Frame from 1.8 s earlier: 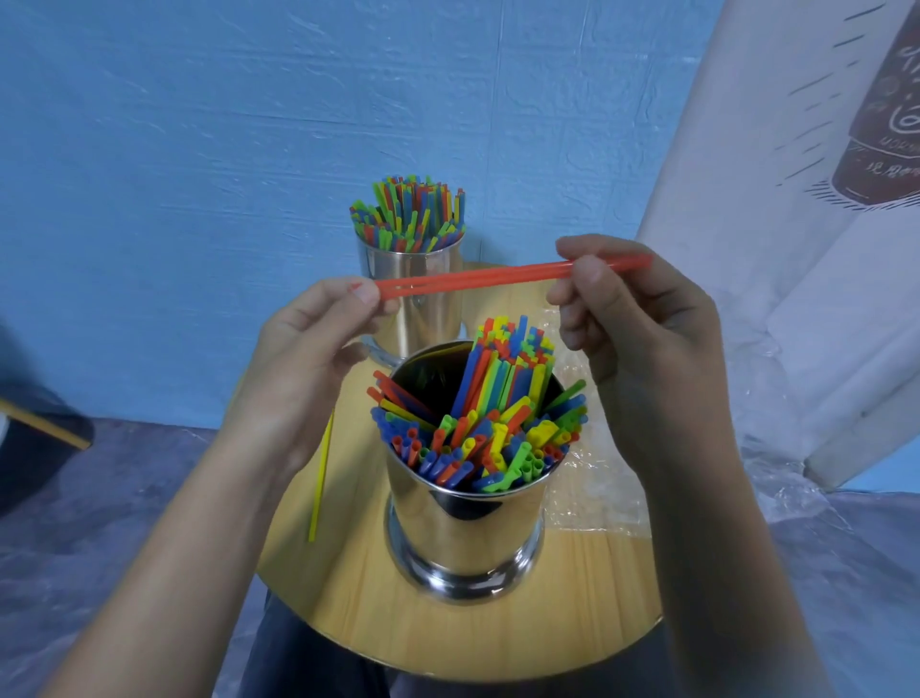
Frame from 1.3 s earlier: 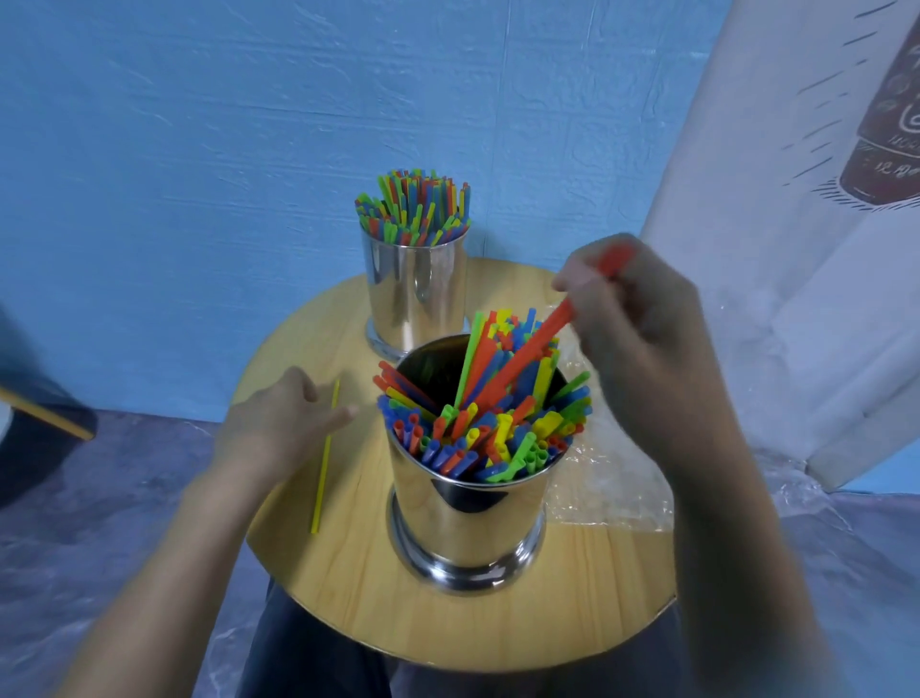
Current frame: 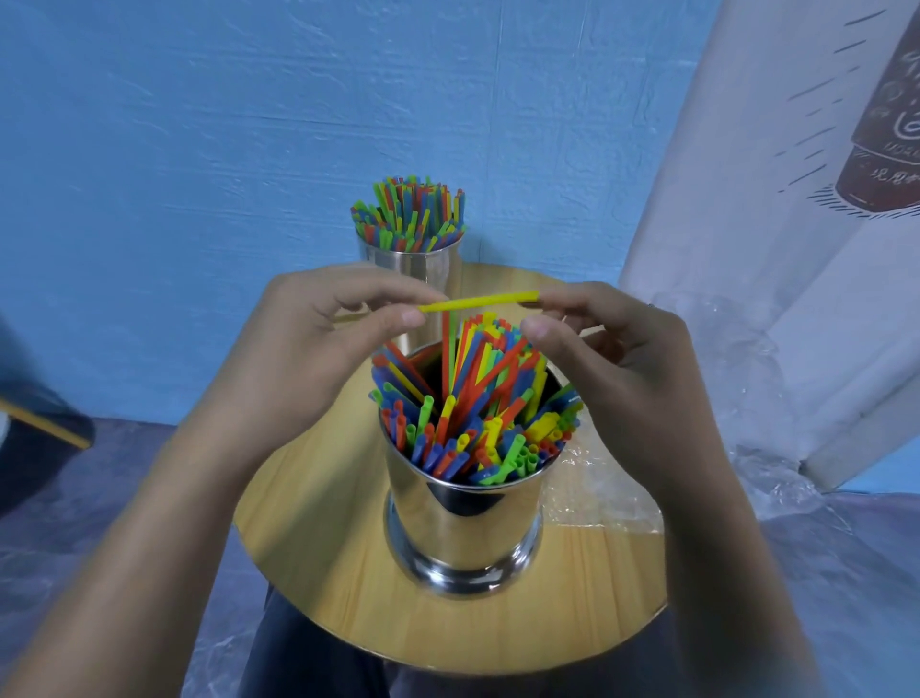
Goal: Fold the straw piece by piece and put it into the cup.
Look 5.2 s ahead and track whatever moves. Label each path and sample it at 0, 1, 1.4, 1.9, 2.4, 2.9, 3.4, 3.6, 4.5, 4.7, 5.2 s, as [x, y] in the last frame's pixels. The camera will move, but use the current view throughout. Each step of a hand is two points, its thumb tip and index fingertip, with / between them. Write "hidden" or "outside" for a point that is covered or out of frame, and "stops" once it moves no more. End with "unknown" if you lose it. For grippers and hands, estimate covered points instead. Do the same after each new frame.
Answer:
yellow straw: [438, 307] [345, 264] [433, 362] [433, 379] [433, 379] [433, 379] hidden hidden hidden hidden hidden
bunch of red and yellow straws: hidden hidden hidden hidden [462, 360] [461, 341] [464, 301] [491, 323] [495, 336] [491, 348] [403, 214]
left hand: [422, 314]/[447, 300] [267, 170]/[306, 161] [448, 319]/[451, 310] [483, 349]/[480, 341] [479, 341]/[470, 344] [479, 305]/[472, 307] [480, 253]/[468, 251] [526, 295]/[518, 285] [498, 288]/[499, 270] [524, 302]/[533, 266] [352, 107]/[367, 103]
right hand: [529, 316]/[520, 305] [520, 346]/[501, 340] [529, 343]/[508, 337] [540, 329]/[518, 344] [543, 325]/[520, 343] [536, 324]/[510, 337] [509, 329]/[491, 306] [485, 325]/[489, 344] [485, 325]/[501, 370] [487, 327]/[490, 360] [490, 335]/[478, 311]

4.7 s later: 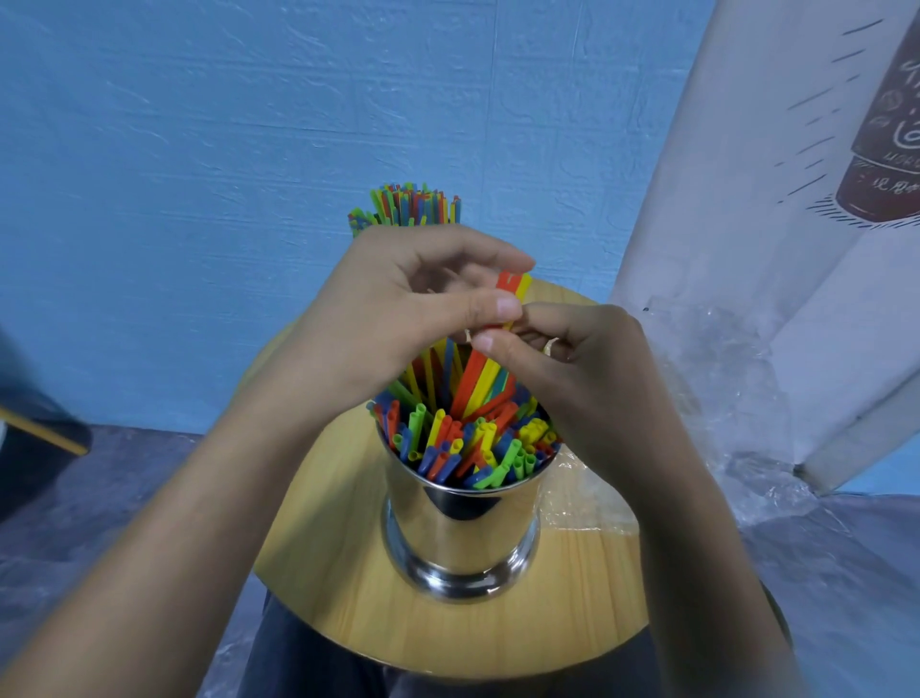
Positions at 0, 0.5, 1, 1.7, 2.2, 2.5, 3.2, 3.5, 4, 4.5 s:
bunch of red and yellow straws: [486, 353] [399, 221] [410, 255] [557, 283] [509, 357] [511, 348] hidden hidden hidden hidden
pair of yellow straws: hidden hidden hidden hidden [451, 353] [451, 353] [451, 353] [451, 353] [455, 346] [372, 243]
left hand: [518, 307]/[527, 272] [348, 119]/[363, 115] [310, 185]/[323, 183] [422, 307]/[429, 311] [427, 321]/[450, 324] [420, 318]/[446, 329] [436, 317]/[447, 317] [443, 308]/[451, 325] [450, 313]/[447, 314] [253, 149]/[249, 150]
right hand: [482, 332]/[486, 364] [485, 340]/[473, 316] [511, 326]/[500, 299] [645, 247]/[597, 264] [519, 313]/[519, 337] [512, 319]/[532, 295] [505, 346]/[515, 338] [529, 317]/[522, 349] [518, 327]/[506, 352] [494, 356]/[497, 345]

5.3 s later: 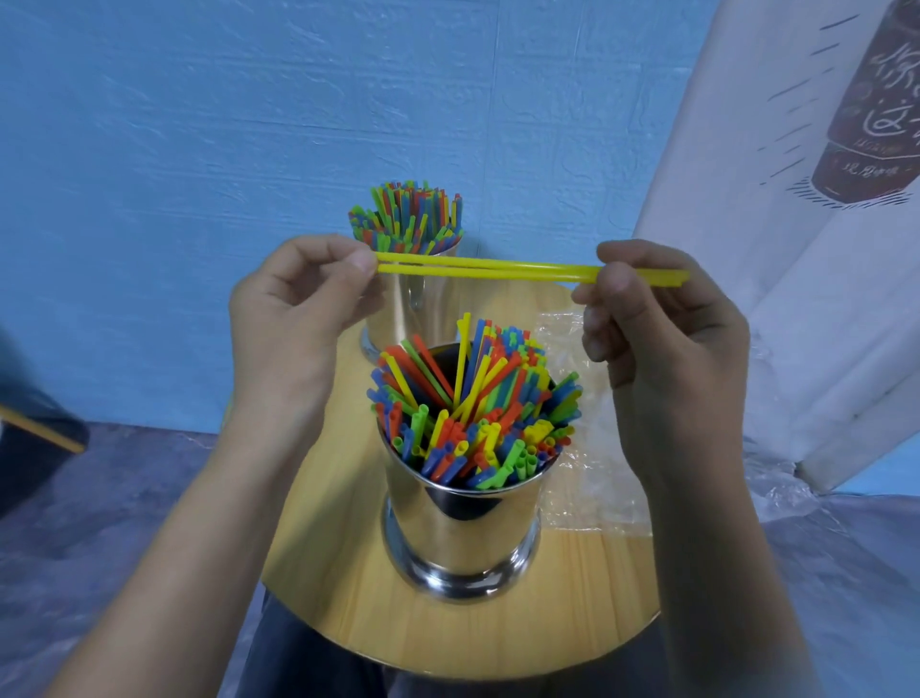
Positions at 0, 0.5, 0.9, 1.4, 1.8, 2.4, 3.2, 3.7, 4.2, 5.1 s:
pair of yellow straws: [517, 269] [600, 299] [513, 348] [483, 401] [483, 401] [483, 401] hidden hidden hidden hidden
blue straw: hidden hidden hidden hidden [479, 362] [480, 352] [411, 263] hidden hidden hidden
steel cup of straws: [461, 505] [461, 505] [468, 530] [473, 537] stops
left hand: [362, 262]/[364, 265] [422, 315]/[446, 314] [451, 351]/[457, 348] [501, 361]/[498, 335] [484, 351]/[492, 342] [485, 325]/[482, 322] [292, 194]/[283, 184] unknown
right hand: [610, 267]/[599, 258] [670, 238]/[622, 279] [528, 301]/[552, 281] [549, 306]/[527, 333] [546, 314]/[529, 342] [550, 315]/[524, 340] [539, 329]/[519, 322] unknown

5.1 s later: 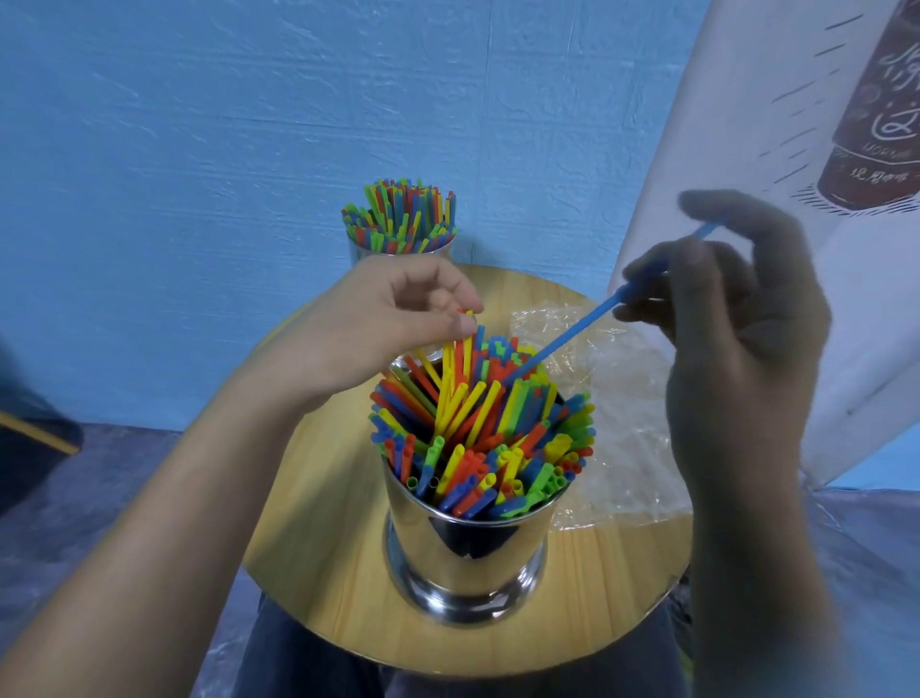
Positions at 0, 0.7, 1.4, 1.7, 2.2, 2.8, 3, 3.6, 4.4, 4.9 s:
yellow straw: hidden [406, 260] [548, 269] [629, 305] [535, 355] [532, 360] [532, 360] [530, 364] [488, 393] hidden
bunch of red and yellow straws: hidden hidden hidden hidden hidden hidden [463, 360] [468, 352] [477, 320] [401, 233]

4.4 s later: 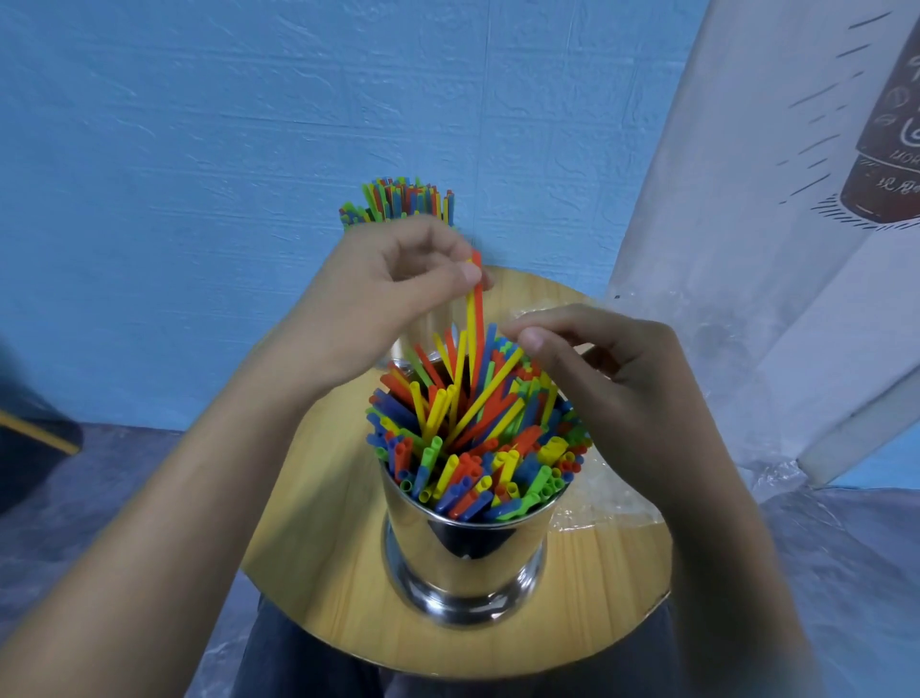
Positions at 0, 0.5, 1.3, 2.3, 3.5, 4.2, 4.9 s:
bunch of red and yellow straws: [474, 319] [398, 232] [376, 210] [606, 285] hidden hidden hidden
left hand: [475, 274]/[472, 278] [328, 132]/[330, 129] [278, 100]/[274, 82] [433, 298]/[457, 292] [498, 385]/[489, 368] [490, 382]/[489, 369] [505, 377]/[498, 376]
right hand: [528, 329]/[505, 332] [524, 346]/[507, 328] [511, 332]/[482, 300] [720, 234]/[683, 262] [524, 326]/[505, 322] [523, 344]/[492, 353] [525, 354]/[518, 353]

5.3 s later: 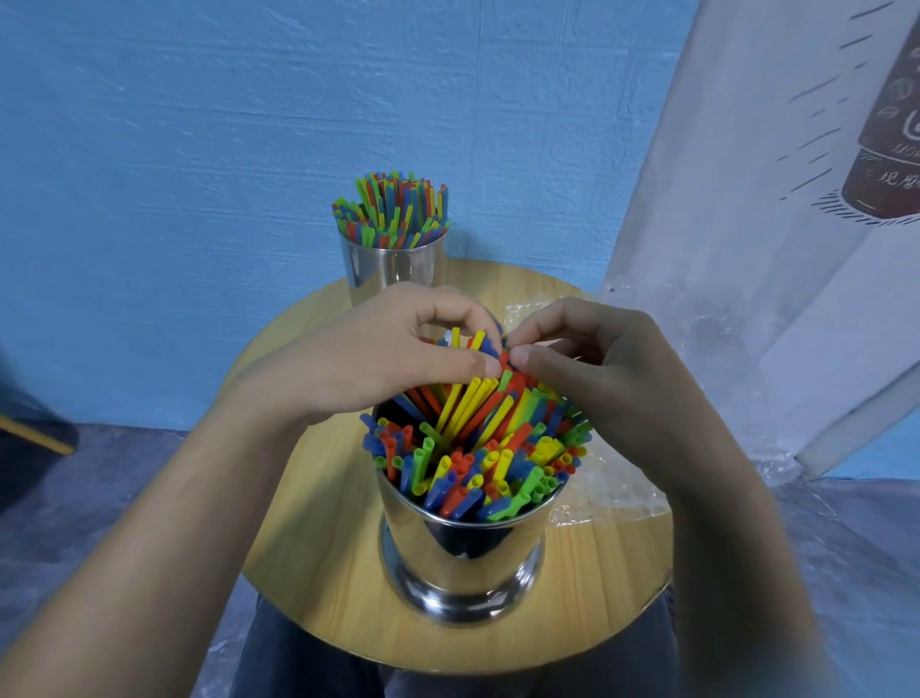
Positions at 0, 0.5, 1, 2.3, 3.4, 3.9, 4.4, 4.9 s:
pair of red and blue straws: hidden [499, 354] [507, 321] [600, 270] [527, 354] hidden hidden hidden
blue straw: hidden hidden hidden hidden [474, 330] [426, 254] [475, 272] [618, 297]
left hand: [499, 367]/[496, 366] [500, 365]/[502, 364] [511, 313]/[510, 316] [428, 287]/[435, 312] [480, 310]/[468, 317] [387, 173]/[392, 147] [339, 210]/[335, 213] [476, 367]/[500, 345]
right hand: [519, 346]/[513, 354] [513, 343]/[517, 352] [491, 346]/[485, 358] [665, 236]/[632, 249] [535, 321]/[546, 271] [524, 336]/[515, 340] [537, 318]/[522, 308] [651, 265]/[629, 261]

